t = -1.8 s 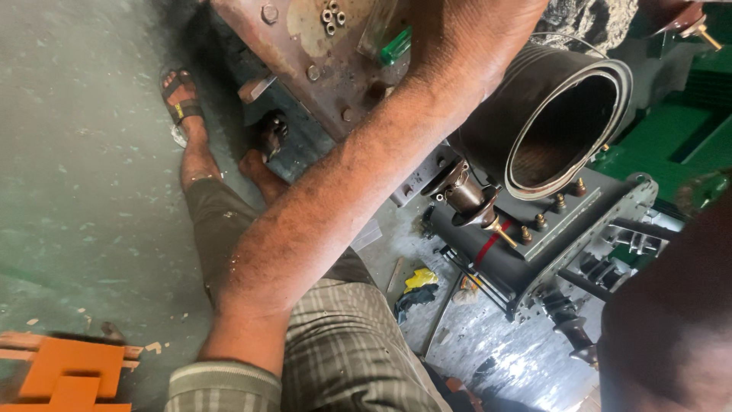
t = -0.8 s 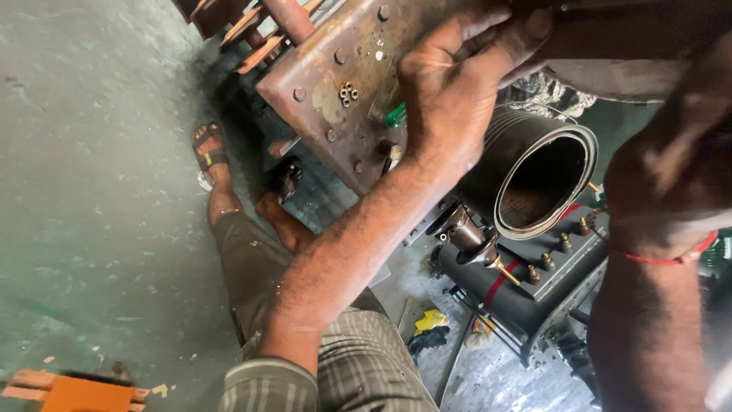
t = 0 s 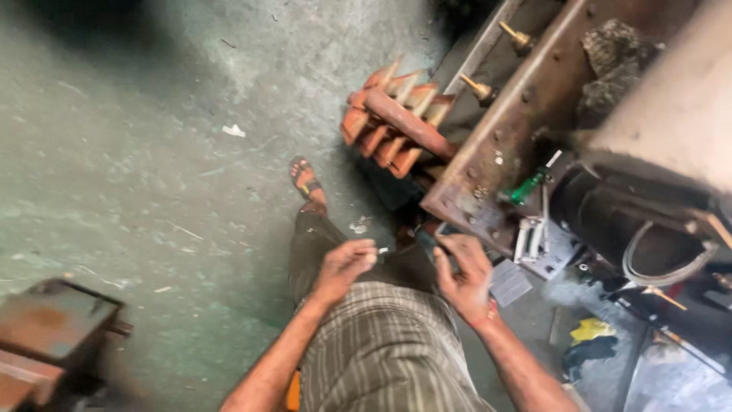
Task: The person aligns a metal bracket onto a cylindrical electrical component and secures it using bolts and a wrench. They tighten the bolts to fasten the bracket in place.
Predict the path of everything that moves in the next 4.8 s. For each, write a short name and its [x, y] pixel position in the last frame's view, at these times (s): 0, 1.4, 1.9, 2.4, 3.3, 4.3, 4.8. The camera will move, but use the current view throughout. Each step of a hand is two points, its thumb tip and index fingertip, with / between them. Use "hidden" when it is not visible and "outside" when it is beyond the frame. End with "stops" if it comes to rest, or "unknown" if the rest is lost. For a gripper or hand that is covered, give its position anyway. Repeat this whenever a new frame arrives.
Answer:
brown slotted cork gasket: [721, 229] [721, 229] [721, 229] [721, 229] [721, 229] [596, 202] [598, 212]
clear glass strip: [427, 240] hidden [271, 117] [272, 223] [487, 278] [518, 172] [516, 171]
left hand: [373, 255]/[374, 238] [319, 51]/[304, 53] [132, 112]/[123, 106] [137, 81]/[127, 53] [517, 302]/[544, 305] [581, 190]/[672, 215] [582, 182]/[670, 221]

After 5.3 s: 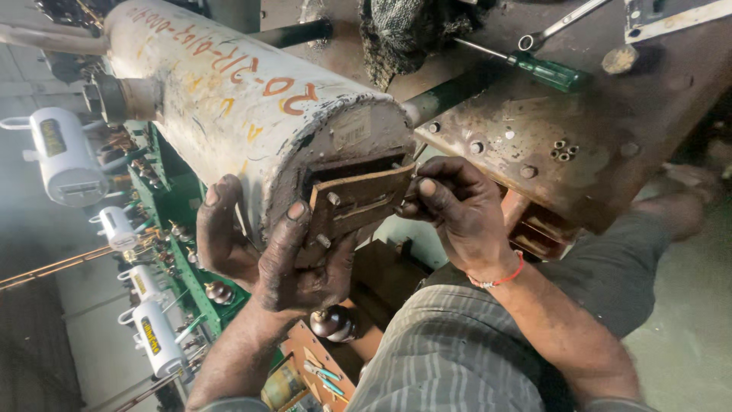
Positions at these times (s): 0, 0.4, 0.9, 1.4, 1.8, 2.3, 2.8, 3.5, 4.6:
brown slotted cork gasket: [358, 207] [355, 208] [348, 213] [361, 200] [358, 201] [362, 200] [363, 198] [359, 171] [311, 205]
left hand: [346, 225]/[289, 215] [351, 225]/[287, 223] [340, 226]/[304, 219] [350, 227]/[285, 217] [345, 225]/[289, 227] [334, 227]/[271, 229] [341, 232]/[274, 232] [350, 217]/[290, 228] [323, 163]/[243, 202]
right hand: [430, 188]/[425, 174] [413, 187]/[409, 174] [405, 189]/[402, 174] [404, 188]/[408, 170] [405, 186]/[417, 151] [414, 231]/[448, 175] [419, 238]/[449, 174] [428, 245]/[435, 163] [486, 232]/[524, 139]

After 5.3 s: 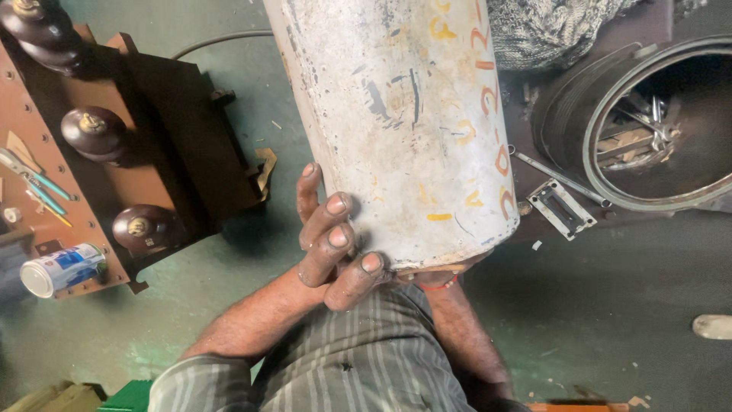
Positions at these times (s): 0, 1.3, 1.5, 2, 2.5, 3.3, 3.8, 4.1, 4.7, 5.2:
brown slotted cork gasket: [432, 270] [428, 268] [431, 270] [430, 268] [429, 264] [402, 215] [395, 227] [379, 237] [391, 234] [405, 254]
left hand: [394, 276]/[360, 256] [402, 281]/[370, 240] [407, 270]/[383, 242] [409, 275]/[377, 237] [433, 259]/[371, 232] [385, 241]/[328, 205] [390, 232]/[332, 207] [390, 253]/[331, 233] [397, 255]/[335, 226] [399, 247]/[341, 230]
right hand: [380, 243]/[433, 198] [417, 238]/[466, 196] [425, 241]/[472, 201] [432, 240]/[477, 202] [431, 218]/[477, 190] [426, 216]/[462, 213] [395, 220]/[438, 212] [389, 219]/[434, 210] [411, 205]/[440, 213] [415, 231]/[431, 225]

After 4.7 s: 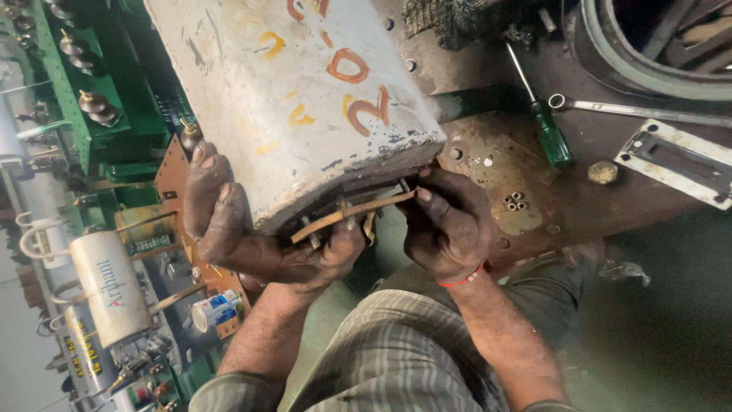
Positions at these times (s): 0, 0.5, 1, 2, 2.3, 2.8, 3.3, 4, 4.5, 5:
brown slotted cork gasket: [352, 213] [350, 226] [344, 250] [337, 224] [334, 223] [360, 206] [368, 196] [358, 182] [349, 179] [347, 166]
left hand: [353, 233]/[237, 195] [357, 224]/[249, 200] [349, 249]/[247, 220] [358, 245]/[263, 200] [364, 231]/[256, 195] [367, 210]/[249, 192] [363, 211]/[241, 188] [336, 191]/[234, 178] [322, 203]/[218, 158] [329, 189]/[224, 162]
right hand: [407, 188]/[424, 183] [417, 217]/[415, 199] [433, 253]/[428, 241] [464, 255]/[467, 217] [451, 249]/[454, 225] [461, 196]/[462, 185] [425, 190]/[433, 185] [385, 207]/[398, 202] [379, 195]/[396, 197] [378, 194]/[388, 190]

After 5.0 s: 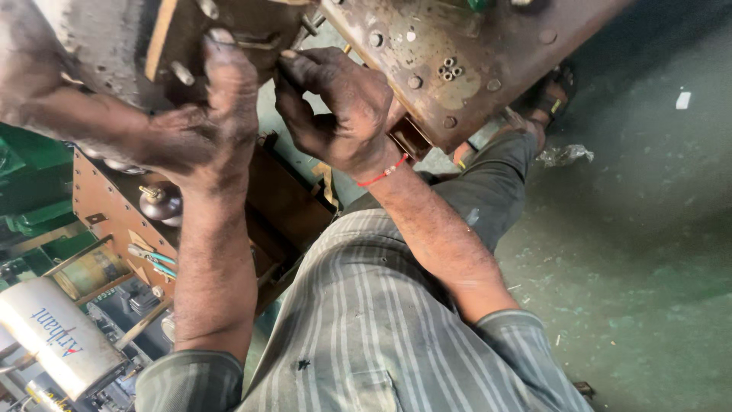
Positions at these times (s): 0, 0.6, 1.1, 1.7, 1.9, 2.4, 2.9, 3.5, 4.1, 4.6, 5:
brown slotted cork gasket: [223, 32] [237, 20] [237, 22] [265, 36] [267, 30] [253, 30] outside outside [264, 24] [246, 17] [239, 26]
left hand: [212, 70]/[42, 43] [244, 41]/[43, 14] [247, 40]/[49, 4] [266, 65]/[89, 4] [270, 54]/[94, 3] [270, 28]/outside [247, 28]/outside [231, 47]/outside [230, 61]/[115, 10] [265, 62]/[93, 0] [251, 68]/[86, 34]
right hand: [284, 81]/[289, 63] [322, 35]/[313, 2] [300, 117]/[276, 17] [329, 55]/[316, 11] [336, 46]/[298, 16] [339, 26]/[271, 7] [326, 15]/[252, 25] [300, 48]/[209, 18] [332, 50]/[260, 34] [321, 19]/outside [329, 67]/outside

